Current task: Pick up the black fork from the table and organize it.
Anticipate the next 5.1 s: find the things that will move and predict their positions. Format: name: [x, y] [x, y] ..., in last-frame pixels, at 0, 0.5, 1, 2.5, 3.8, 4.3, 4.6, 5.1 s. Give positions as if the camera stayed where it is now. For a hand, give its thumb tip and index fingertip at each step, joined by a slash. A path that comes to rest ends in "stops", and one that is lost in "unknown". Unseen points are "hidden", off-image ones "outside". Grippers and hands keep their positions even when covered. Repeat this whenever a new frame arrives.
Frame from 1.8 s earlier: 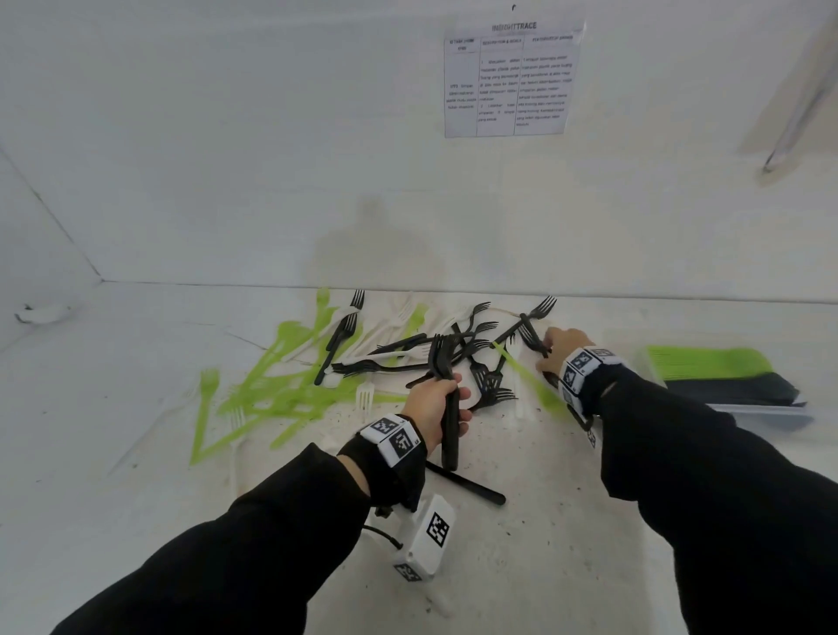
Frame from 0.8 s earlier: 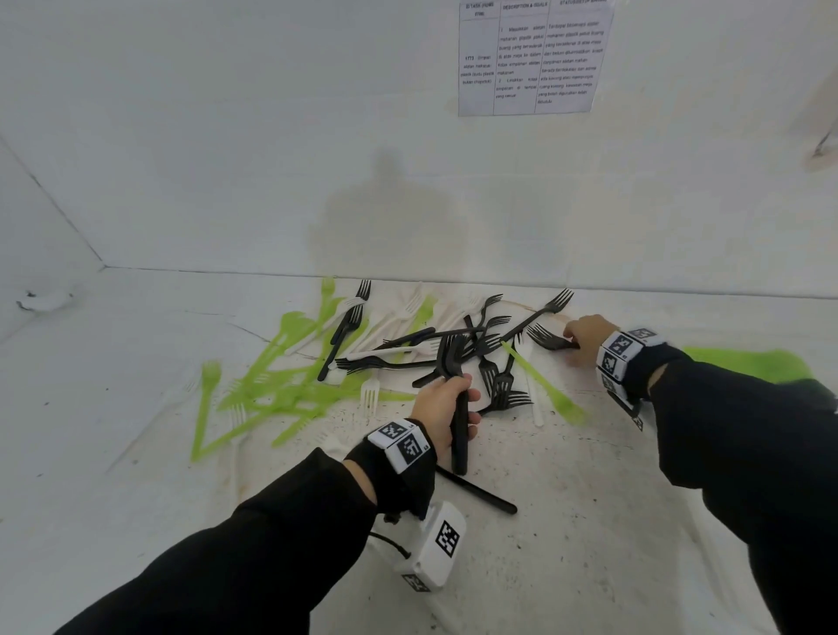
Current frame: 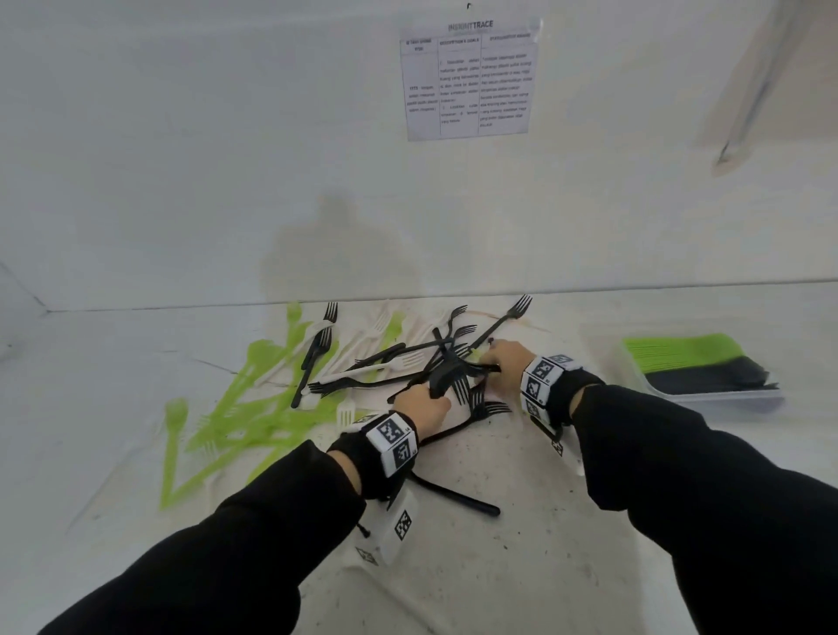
stack of black forks: [440, 382] [464, 392] [414, 376] [335, 436] [364, 396] [378, 389] [385, 388] [385, 384]
black plastic fork: [486, 369] [522, 305] [426, 355] hidden hidden hidden hidden hidden
black plastic fork: [488, 371] [528, 302] [443, 362] hidden hidden hidden hidden hidden
small bunch of black forks: hidden hidden hidden hidden [436, 336] [471, 341] [470, 333] [412, 367]
left hand: [443, 399]/[439, 407] [464, 413]/[450, 405] [428, 355]/[430, 361] [327, 401]/[352, 409] [378, 383]/[375, 378] [389, 376]/[388, 370] [396, 376]/[393, 369] [383, 359]/[397, 357]
right hand: [479, 381]/[478, 374] [515, 304]/[520, 316] [431, 357]/[435, 372] [330, 421]/[330, 430] [420, 351]/[445, 347] [451, 351]/[470, 358] [454, 335]/[469, 338] [382, 373]/[398, 369]

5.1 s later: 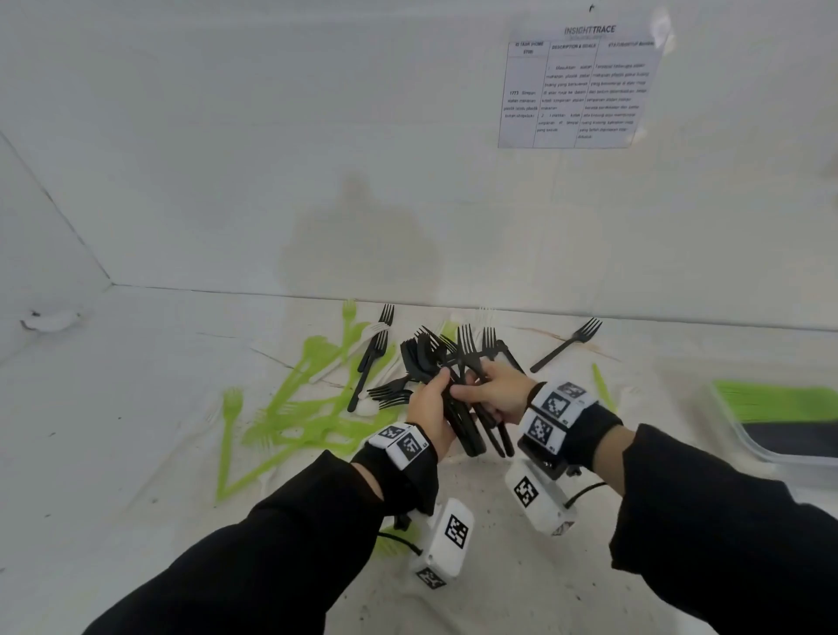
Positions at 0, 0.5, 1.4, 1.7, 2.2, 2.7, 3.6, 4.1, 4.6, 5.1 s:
stack of black forks: [448, 399] [430, 405] [432, 414] [435, 416] [434, 417] [434, 418] [437, 422] [432, 432] [421, 445] [434, 449]
small bunch of black forks: [482, 386] [484, 382] [469, 388] [468, 398] [467, 400] [464, 399] [464, 402] [458, 411] [445, 427] hidden
left hand: [449, 373]/[462, 372] [445, 384]/[446, 382] [430, 391]/[442, 396] [436, 388]/[453, 394] [434, 395]/[448, 394] [427, 394]/[447, 399] [427, 405]/[442, 403] [426, 411]/[450, 407] [415, 413]/[432, 422] [440, 417]/[445, 426]
right hand: [448, 389]/[468, 387] [457, 375]/[461, 388] [440, 393]/[444, 388] [443, 403]/[444, 398] [440, 406]/[452, 413] [445, 402]/[441, 408] [441, 403]/[446, 401] [437, 411]/[431, 403] [438, 427]/[437, 402] [485, 390]/[478, 387]

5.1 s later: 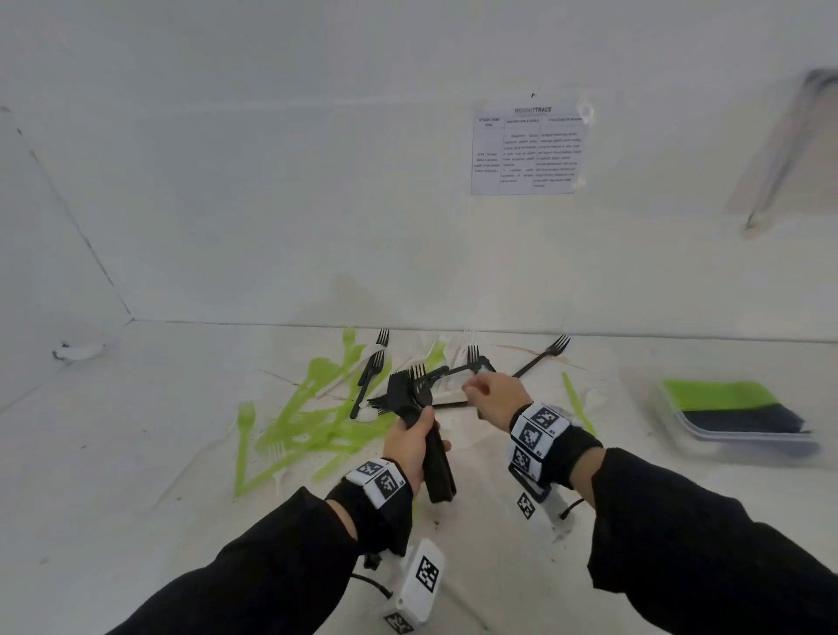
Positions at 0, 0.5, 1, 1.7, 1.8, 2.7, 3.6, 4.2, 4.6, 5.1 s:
stack of black forks: [427, 436] [432, 410] [437, 411] [422, 417] [420, 419] [428, 419] [368, 449] [356, 457] [368, 447] [369, 435]
black plastic fork: [542, 356] [542, 356] [551, 351] [475, 362] [480, 360] [455, 395] [380, 414] [381, 424] [387, 406] [381, 415]
black plastic fork: [490, 367] [517, 384] [535, 367] [474, 349] [479, 347] [456, 393] hidden hidden hidden hidden
black plastic fork: [474, 363] [474, 363] [474, 363] [470, 374] [474, 348] [446, 389] hidden hidden hidden hidden
left hand: [431, 409]/[435, 417] [439, 385]/[443, 390] [454, 398]/[450, 394] [436, 401]/[431, 399] [433, 402]/[430, 401] [426, 399]/[434, 397] [370, 426]/[389, 421] [355, 435]/[366, 432] [369, 423]/[379, 425] [365, 416]/[378, 411]
right hand: [468, 387]/[463, 387] [512, 384]/[501, 385] [546, 345]/[545, 346] [470, 371]/[480, 377] [482, 362]/[486, 368] [429, 402]/[440, 401] [362, 418]/[358, 418] [366, 429]/[366, 431] [378, 412]/[375, 413] [369, 414]/[374, 408]

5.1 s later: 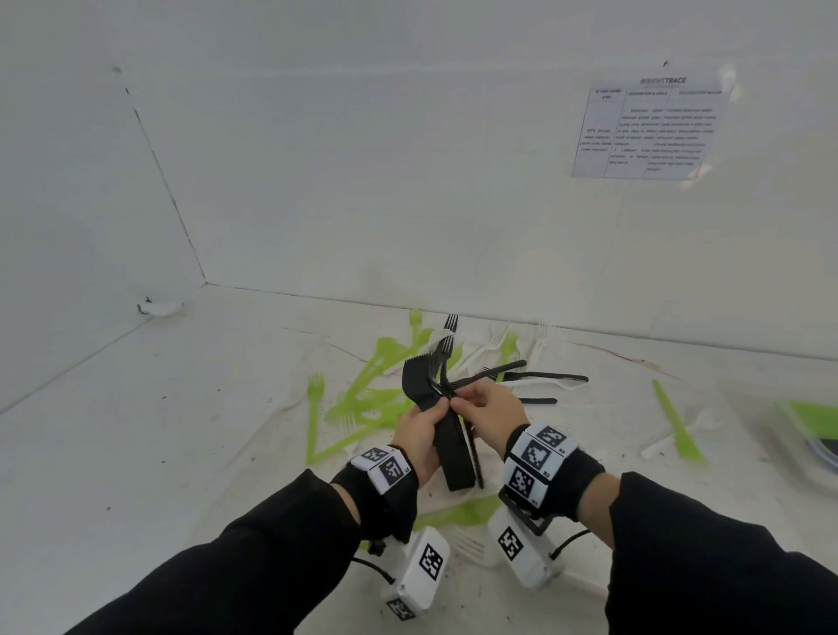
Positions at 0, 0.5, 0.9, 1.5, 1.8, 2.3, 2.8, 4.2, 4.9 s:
stack of black forks: [445, 423] [442, 424] [429, 417] [427, 420] [427, 423] [426, 421] [433, 400] [409, 409] [412, 400]
black plastic fork: [545, 376] [545, 376] [517, 379] [505, 338] [482, 387] [474, 374] [467, 346] hidden hidden
black plastic fork: [528, 401] [528, 401] [528, 401] [528, 401] [493, 397] [472, 376] [462, 351] hidden hidden
black plastic fork: [491, 373] [491, 373] [491, 373] [491, 373] [491, 373] [469, 383] [459, 351] hidden hidden
left hand: [444, 402]/[455, 399] [446, 399]/[457, 399] [440, 397]/[440, 403] [439, 400]/[436, 404] [436, 403]/[434, 408] [436, 401]/[434, 407] [438, 378]/[441, 387] [416, 389]/[415, 390] [426, 384]/[419, 384]
right hand: [449, 401]/[452, 395] [450, 407]/[442, 398] [529, 375]/[531, 370] [510, 341]/[515, 344] [497, 406]/[493, 388] [488, 371]/[478, 366] [458, 360]/[467, 369] [418, 388]/[409, 386] [447, 350]/[451, 347]

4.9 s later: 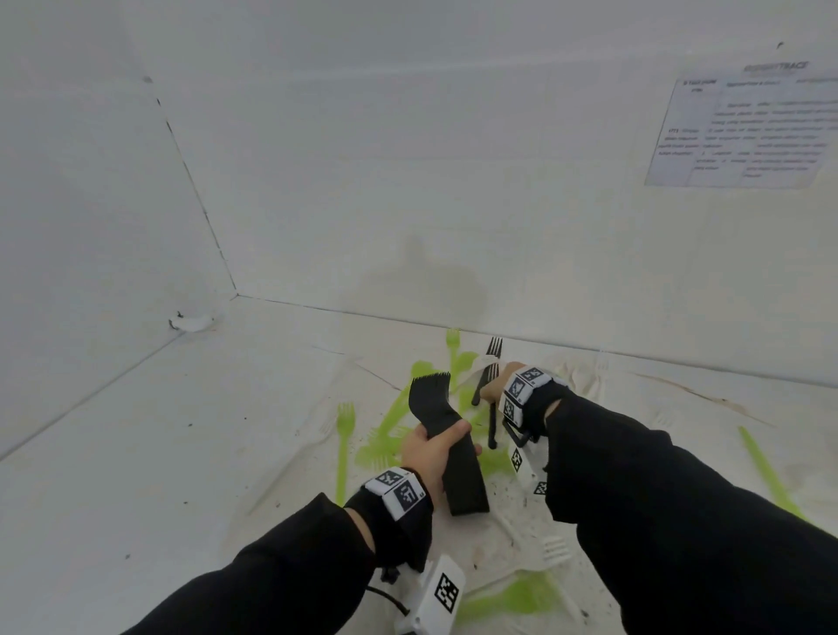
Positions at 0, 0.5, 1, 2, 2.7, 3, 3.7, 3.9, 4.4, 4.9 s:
stack of black forks: [453, 445] [467, 437] [472, 428] [506, 451] [687, 520] [828, 578] outside outside outside outside
black plastic fork: [492, 408] [494, 379] [495, 354] [522, 431] [731, 512] outside outside outside hidden hidden
black plastic fork: [488, 367] [488, 367] [487, 372] [527, 437] outside outside hidden outside hidden hidden
left hand: [469, 427]/[460, 425] [483, 421]/[474, 420] [487, 412]/[481, 413] [512, 430]/[510, 427] [706, 506]/[690, 489] outside/[830, 541] outside outside outside outside

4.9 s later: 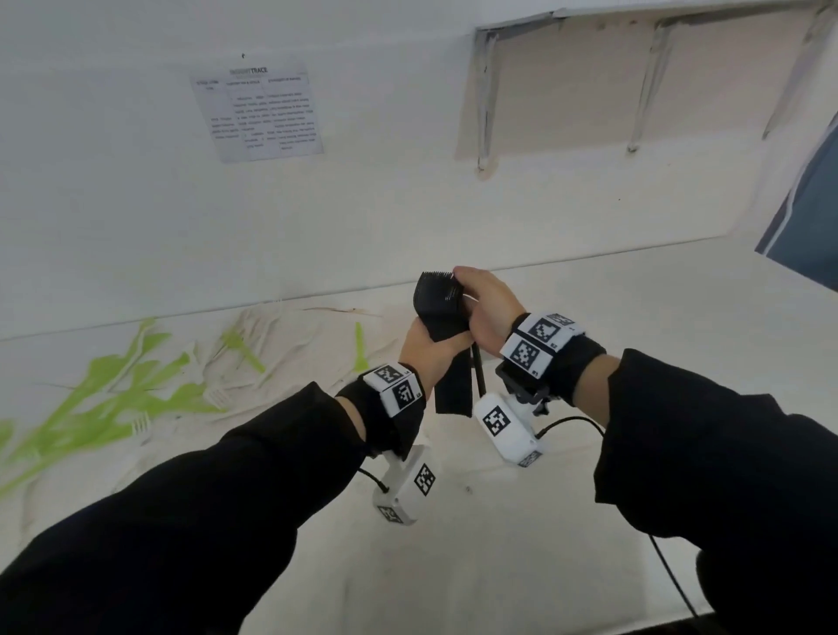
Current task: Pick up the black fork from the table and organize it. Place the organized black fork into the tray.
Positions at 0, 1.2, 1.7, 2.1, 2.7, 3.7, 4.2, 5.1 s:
stack of black forks: [448, 340] [503, 391] [483, 408] [486, 409] [491, 408] [488, 410] [485, 411] hidden
left hand: [481, 337]/[466, 316] [436, 349]/[431, 338] [433, 369]/[441, 360] [449, 379]/[423, 358] [489, 454]/[421, 368] [484, 453]/[420, 371] [482, 448]/[420, 372] [238, 452]/[246, 429]
right hand: [454, 274]/[448, 271] [532, 404]/[526, 376] [530, 418]/[515, 396] [535, 421]/[515, 393] [539, 413]/[520, 382] [539, 411]/[531, 374] [529, 413]/[529, 384] [311, 365]/[317, 364]

